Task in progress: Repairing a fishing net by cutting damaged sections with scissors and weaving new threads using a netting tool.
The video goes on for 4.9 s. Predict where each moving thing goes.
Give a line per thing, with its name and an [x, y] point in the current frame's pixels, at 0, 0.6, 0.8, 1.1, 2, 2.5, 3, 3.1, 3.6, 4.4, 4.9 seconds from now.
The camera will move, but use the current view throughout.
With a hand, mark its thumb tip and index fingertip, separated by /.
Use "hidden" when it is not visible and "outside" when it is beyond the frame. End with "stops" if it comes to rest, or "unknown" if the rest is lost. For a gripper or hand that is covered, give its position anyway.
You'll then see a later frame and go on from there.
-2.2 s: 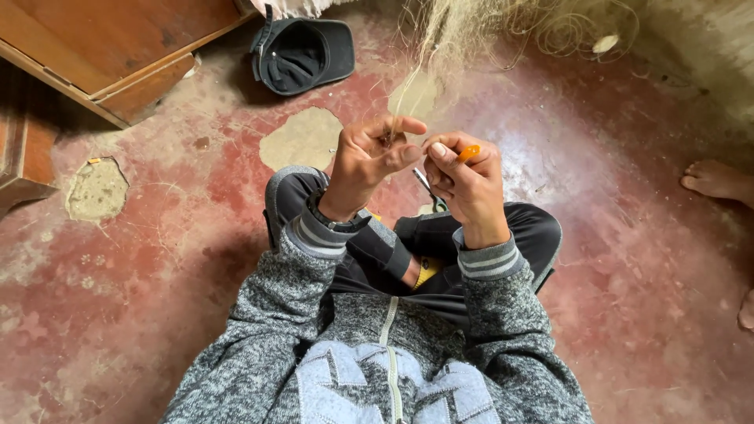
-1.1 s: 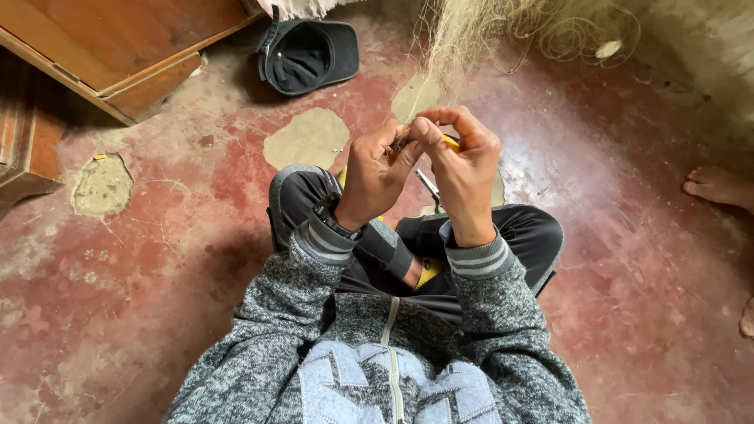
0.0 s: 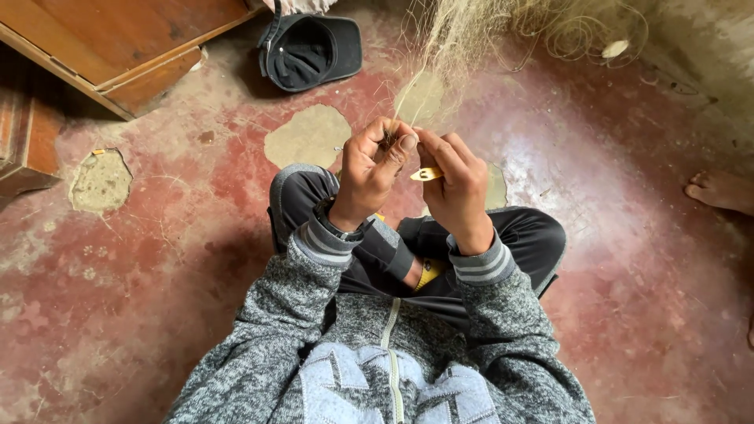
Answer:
orange netting needle: [429, 174] [422, 182] [429, 188] [448, 187] [477, 149] [467, 150] [460, 150] [461, 149] [464, 155] [428, 230] [420, 242]
pale fishing net: [455, 33] [459, 31] [460, 34] [465, 38] [462, 33] [468, 32] [464, 31] [464, 31] [464, 32] [473, 28] [481, 27]
left hand: [410, 136]/[413, 142] [422, 140]/[423, 145] [422, 130]/[426, 138] [428, 132]/[430, 133] [421, 150]/[429, 128] [424, 150]/[435, 134] [423, 157]/[430, 142] [422, 159]/[429, 146] [419, 148]/[419, 146] [420, 130]/[423, 134] [424, 118]/[431, 127]
right hand: [422, 145]/[411, 129] [431, 157]/[419, 144] [431, 161]/[421, 151] [442, 157]/[428, 152] [441, 149]/[428, 162] [430, 156]/[434, 173] [428, 162]/[437, 176] [429, 162]/[436, 177] [427, 160]/[426, 178] [424, 209]/[407, 190] [419, 227]/[397, 204]

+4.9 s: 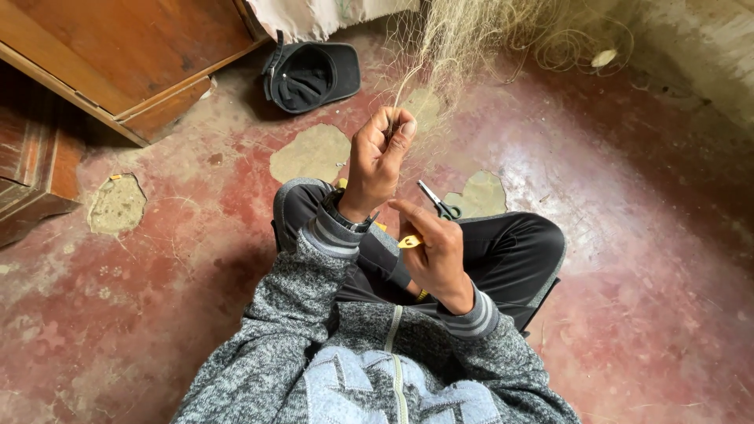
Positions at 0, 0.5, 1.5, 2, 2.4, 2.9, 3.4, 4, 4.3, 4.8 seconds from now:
orange netting needle: [411, 241] [406, 253] [399, 255] [396, 243] [454, 160] [411, 109] [375, 111] [399, 107] [396, 107] [406, 109]
pale fishing net: [452, 41] [456, 39] [456, 31] [447, 23] [434, 15] [414, 8] [419, 14] stops
left hand: [408, 125]/[415, 133] [412, 124]/[417, 137] [413, 122]/[411, 121] [396, 116]/[397, 121] [382, 114]/[384, 118] [376, 110]/[380, 115] [385, 118]/[387, 126] [380, 118]/[382, 124] [381, 119]/[385, 124] [381, 125]/[386, 129]
right hand: [410, 228]/[387, 206] [406, 238]/[385, 219] [405, 235]/[382, 216] [385, 231]/[383, 190] [446, 160]/[435, 159] [398, 109]/[391, 105] [383, 106]/[378, 96] [410, 107]/[402, 106] [405, 102]/[394, 105] [399, 107]/[390, 105]

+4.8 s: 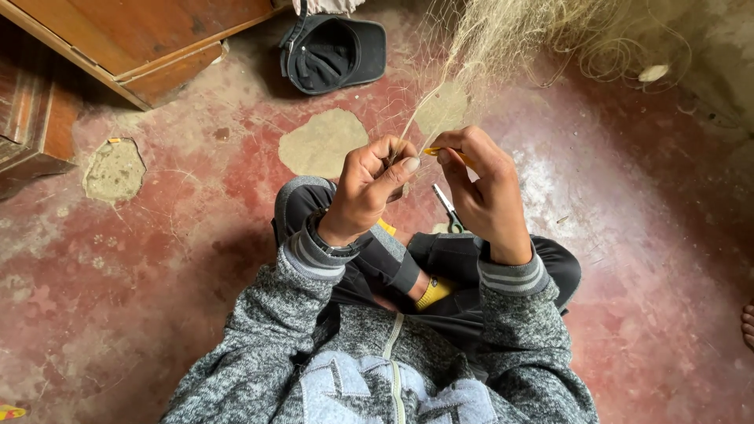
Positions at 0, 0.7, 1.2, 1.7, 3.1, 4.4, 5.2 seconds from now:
orange netting needle: [448, 153] [454, 166] [440, 172] [438, 176] hidden [588, 294] [507, 321]
pale fishing net: [483, 45] [488, 50] [490, 51] [492, 53] [483, 61] [473, 55] [482, 58]
left hand: [415, 161]/[419, 165] [418, 171]/[424, 174] [426, 181]/[430, 183] [426, 180]/[426, 186] [422, 177]/[422, 189] [412, 174]/[415, 175] [415, 168]/[416, 174]
right hand: [440, 148]/[430, 146] [427, 164]/[432, 165] [465, 165]/[444, 160] [431, 173]/[426, 165] [436, 179]/[399, 163] [589, 294]/[577, 289] [486, 316]/[479, 314]

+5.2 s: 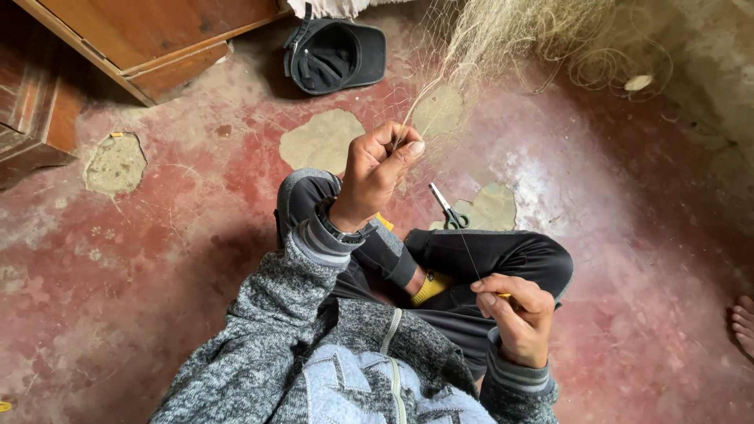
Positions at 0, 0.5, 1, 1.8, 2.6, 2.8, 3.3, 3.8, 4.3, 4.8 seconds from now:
orange netting needle: [504, 296] [467, 323] [418, 316] [396, 323] [471, 218] [439, 195] [457, 206] [464, 209] [467, 197] [481, 191]
pale fishing net: [481, 40] [486, 37] [492, 39] [510, 46] [495, 47] [493, 43] [483, 45] [488, 43] [512, 47] [506, 51]
left hand: [418, 145]/[418, 152] [419, 150]/[419, 156] [424, 157]/[427, 164] [446, 171]/[439, 182] [403, 146]/[420, 153] [401, 149]/[421, 154] [384, 149]/[398, 159] [403, 148]/[386, 155] [421, 174]/[409, 172] [411, 169]/[397, 175]
right hand: [484, 291]/[477, 289] [456, 318]/[439, 318] [418, 311]/[403, 310] [400, 317]/[384, 313] [459, 218]/[453, 195] [437, 188]/[422, 179] [442, 204]/[438, 207] [448, 206]/[445, 210] [466, 188]/[452, 171] [465, 190]/[462, 189]

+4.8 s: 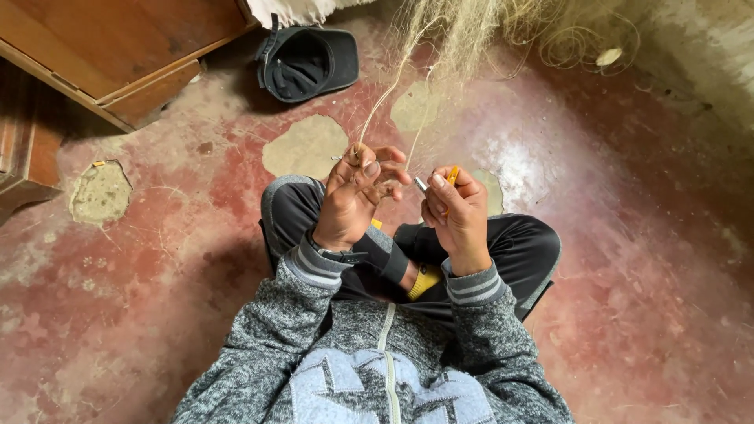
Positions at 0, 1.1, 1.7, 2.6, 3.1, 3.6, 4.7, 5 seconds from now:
orange netting needle: [452, 178] [453, 190] [418, 262] [371, 287] [420, 181] [412, 194] [510, 85] [659, 67]
pale fishing net: [454, 38] [451, 45] [447, 49] [447, 55] [440, 62] [441, 62] [433, 61] [424, 59]
left hand: [378, 163]/[366, 171] [382, 179]/[385, 179] [386, 184]/[380, 184] [391, 193]/[375, 186] [387, 196]/[374, 192] [389, 197]/[377, 192] [386, 192]/[369, 178] [380, 188]/[352, 176]
right hand: [437, 179]/[434, 179] [434, 186]/[435, 191] [410, 260]/[400, 255] [379, 284]/[367, 281] [432, 183]/[421, 176] [403, 196]/[402, 175] [539, 84]/[579, 33] [723, 88]/[668, 58]

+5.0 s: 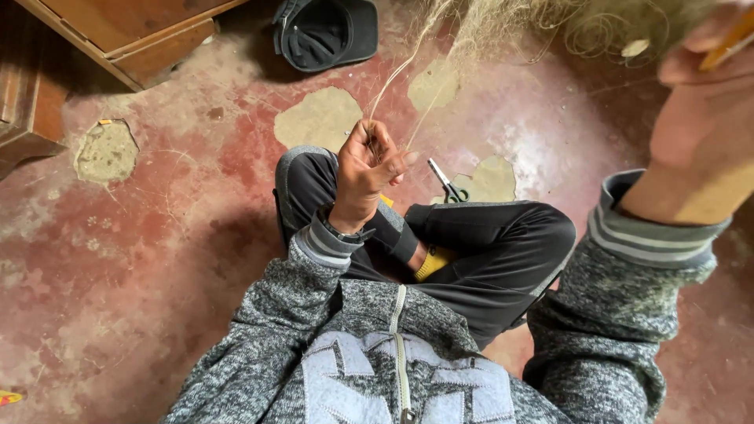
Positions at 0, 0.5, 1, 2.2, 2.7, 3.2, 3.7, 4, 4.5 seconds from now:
orange netting needle: [728, 42] [602, 112] [685, 150] [599, 90] [517, 98] [422, 111] [398, 152] [481, 173] [493, 133]
pale fishing net: [474, 24] [463, 20] [463, 24] [446, 32] [459, 32] [452, 32] [453, 26] [447, 21] [456, 22]
left hand: [412, 158]/[384, 145] [387, 139]/[367, 142] [407, 137]/[374, 136] [390, 143]/[366, 133] [393, 144]/[376, 132] [394, 145]/[370, 132] [392, 141]/[369, 133] [374, 133]/[361, 127] [374, 136]/[366, 129]
right hand: outside/[737, 34] [602, 101]/[603, 95] [710, 121]/[675, 135] [602, 88]/[595, 83] [538, 90]/[525, 89] [415, 111]/[419, 121] [396, 136]/[391, 132] [477, 178]/[456, 170] [462, 145]/[461, 121]

